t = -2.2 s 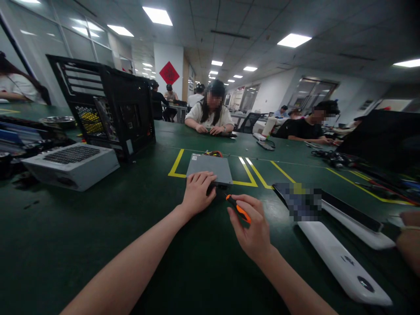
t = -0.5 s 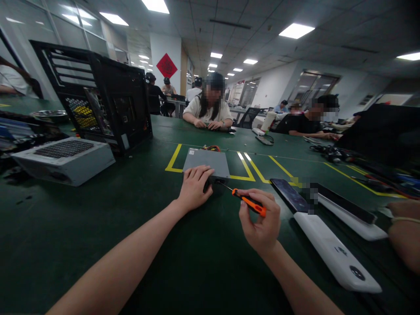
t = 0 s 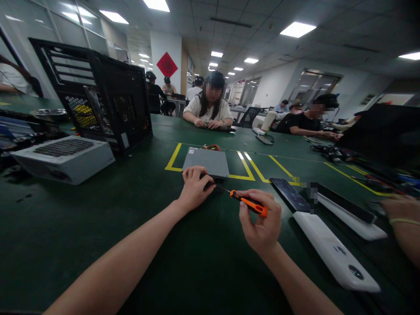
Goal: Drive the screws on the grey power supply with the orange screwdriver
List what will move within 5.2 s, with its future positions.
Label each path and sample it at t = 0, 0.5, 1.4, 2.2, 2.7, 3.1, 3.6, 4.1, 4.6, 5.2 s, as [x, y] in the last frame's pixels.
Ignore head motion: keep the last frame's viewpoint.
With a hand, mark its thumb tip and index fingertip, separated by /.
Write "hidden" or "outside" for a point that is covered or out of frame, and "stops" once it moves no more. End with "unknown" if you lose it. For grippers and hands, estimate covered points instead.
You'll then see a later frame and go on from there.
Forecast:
orange and black screwdriver: [243, 199] [244, 198] [238, 204] [223, 215] [222, 214] [222, 214] [218, 215] [216, 215] [217, 213] [226, 208]
right hand: [243, 206]/[250, 196] [245, 205]/[252, 195] [234, 209]/[240, 199] [221, 231]/[215, 221] [220, 231]/[214, 222] [219, 231]/[213, 222] [213, 233]/[209, 223] [210, 234]/[207, 224] [212, 229]/[207, 220] [224, 216]/[223, 207]

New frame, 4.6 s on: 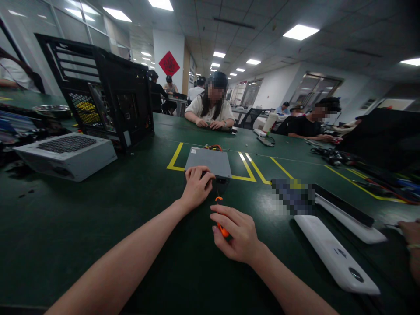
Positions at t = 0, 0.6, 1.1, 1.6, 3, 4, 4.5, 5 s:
orange and black screwdriver: [220, 213] [229, 209] stops
right hand: [215, 228]/[210, 219] [226, 216]/[227, 207] [224, 216]/[227, 208] [224, 217]/[226, 213] [222, 219]/[224, 215] [225, 214]/[228, 205] [225, 218]/[226, 215] [223, 218]/[221, 221]

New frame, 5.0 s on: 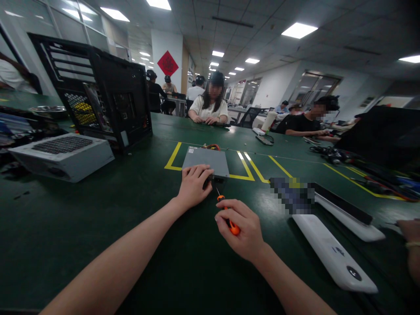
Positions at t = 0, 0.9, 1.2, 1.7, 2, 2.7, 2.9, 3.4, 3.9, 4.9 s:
orange and black screwdriver: [226, 209] [232, 213] [241, 209] [243, 204] [241, 205] [240, 208] [239, 208] [238, 209] [233, 221] [243, 212]
left hand: [210, 182]/[215, 173] [208, 183]/[214, 173] [204, 183]/[207, 181] [204, 194]/[202, 194] [204, 194]/[204, 193] [208, 197]/[211, 195] [209, 197]/[214, 194] [211, 197]/[218, 193] [214, 202]/[222, 198] [221, 194]/[226, 184]
right hand: [220, 218]/[218, 220] [229, 219]/[224, 220] [241, 210]/[233, 215] [245, 201]/[237, 210] [246, 200]/[237, 210] [244, 203]/[234, 213] [242, 203]/[234, 214] [241, 204]/[233, 215] [230, 221]/[225, 229] [240, 216]/[234, 219]

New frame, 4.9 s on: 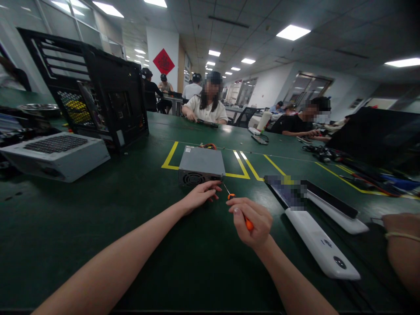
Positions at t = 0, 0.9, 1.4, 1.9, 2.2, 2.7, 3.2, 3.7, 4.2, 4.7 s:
orange and black screwdriver: [238, 208] [240, 199] [239, 203] [237, 204] [237, 202] [237, 203] [237, 200] stops
left hand: [218, 192]/[223, 182] [217, 193]/[221, 189] [209, 186]/[216, 182] [209, 191]/[219, 186] [210, 193]/[220, 186] [209, 191]/[221, 184] [205, 190]/[218, 183] stops
right hand: [235, 212]/[230, 215] [238, 202]/[241, 198] [235, 206]/[235, 203] [233, 207]/[230, 210] [234, 206]/[234, 205] [232, 206]/[229, 206] [231, 202]/[231, 197] [231, 200]/[231, 198] [226, 206]/[226, 209] [228, 202]/[227, 198]

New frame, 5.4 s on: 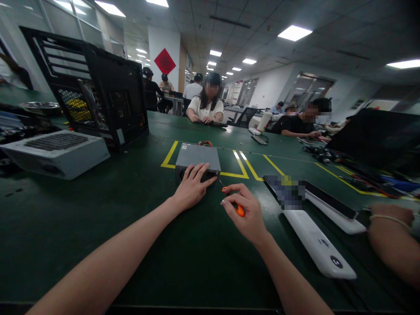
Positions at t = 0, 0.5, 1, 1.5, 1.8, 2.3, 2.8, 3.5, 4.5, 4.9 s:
left hand: [205, 186]/[217, 178] [205, 186]/[217, 178] [205, 186]/[217, 177] [205, 187]/[217, 178] [205, 187]/[216, 177] [206, 187]/[216, 178] [206, 187]/[216, 179] [198, 189]/[201, 187] [207, 194]/[210, 189] [208, 193]/[210, 188]
right hand: [225, 202]/[224, 204] [227, 199]/[225, 196] [227, 199]/[226, 198] [222, 205]/[220, 205] [223, 204]/[220, 206] [224, 204]/[220, 206] [226, 203]/[223, 207] [239, 191]/[233, 202] stops

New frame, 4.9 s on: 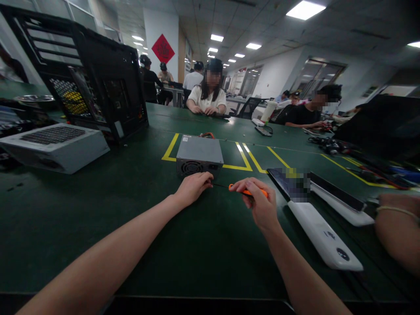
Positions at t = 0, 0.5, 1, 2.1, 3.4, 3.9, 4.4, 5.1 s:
left hand: [211, 186]/[213, 181] [212, 187]/[216, 183] [210, 186]/[216, 183] [210, 183]/[216, 178] [212, 183]/[213, 177] [211, 182]/[212, 176] [210, 181]/[212, 176] [204, 170]/[205, 165]
right hand: [245, 182]/[238, 192] [244, 181]/[237, 191] [236, 185]/[231, 194] [241, 183]/[234, 190] [252, 178]/[244, 189] [248, 181]/[241, 191] [244, 187]/[236, 197] [240, 183]/[237, 180]

